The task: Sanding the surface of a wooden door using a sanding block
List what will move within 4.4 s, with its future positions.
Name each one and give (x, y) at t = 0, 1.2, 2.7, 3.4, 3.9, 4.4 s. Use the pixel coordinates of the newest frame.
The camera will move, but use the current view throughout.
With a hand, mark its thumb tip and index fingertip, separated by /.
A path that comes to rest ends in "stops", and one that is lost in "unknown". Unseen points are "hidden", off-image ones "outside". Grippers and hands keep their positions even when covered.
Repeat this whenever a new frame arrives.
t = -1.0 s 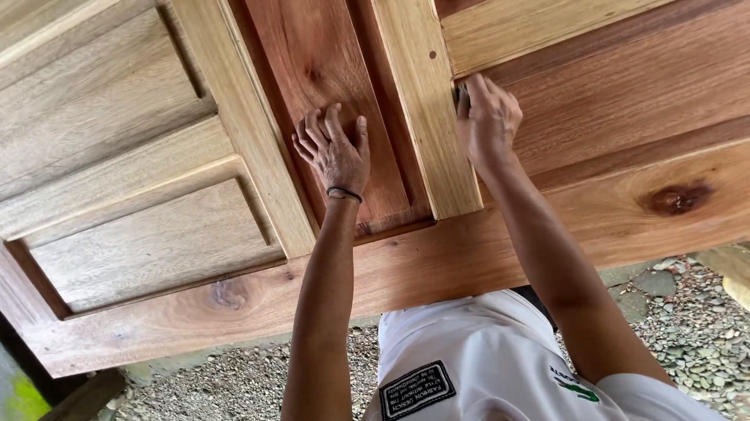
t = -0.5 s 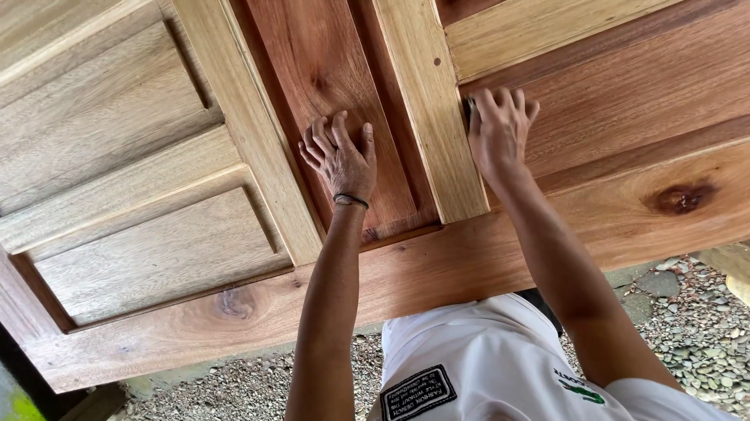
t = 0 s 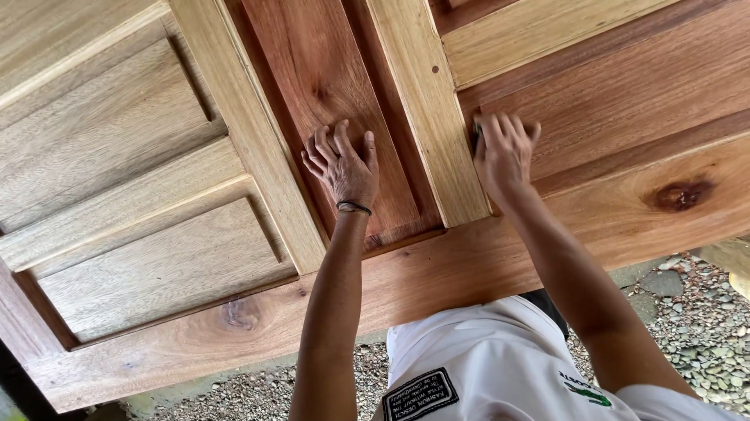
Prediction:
small dark sanding block: (477, 131) (466, 110) (466, 94) (486, 100) (496, 80) (488, 94)
right hand: (487, 133)/(475, 121) (469, 111)/(465, 100) (460, 101)/(473, 101) (485, 93)/(495, 90) (494, 88)/(500, 85) (496, 87)/(495, 91)

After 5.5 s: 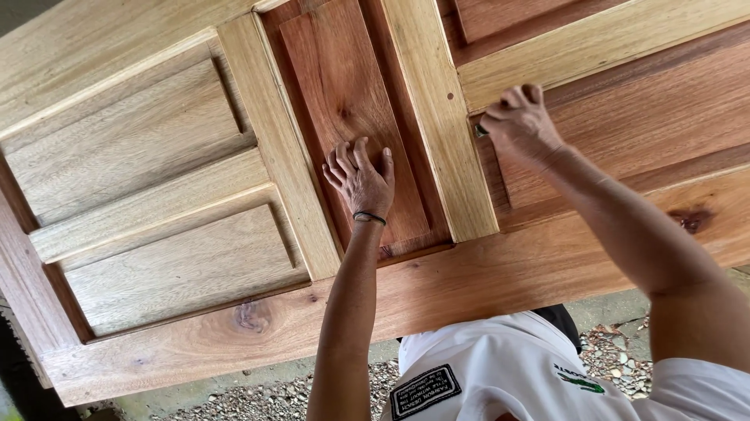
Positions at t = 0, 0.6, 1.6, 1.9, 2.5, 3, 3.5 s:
small dark sanding block: (482, 130) (507, 113) (531, 104) (499, 111) (569, 87) (495, 199) (492, 183)
right hand: (492, 130)/(488, 127) (509, 111)/(510, 108) (527, 103)/(545, 105) (496, 112)/(507, 112) (562, 87)/(584, 88) (502, 196)/(495, 185) (500, 188)/(493, 173)

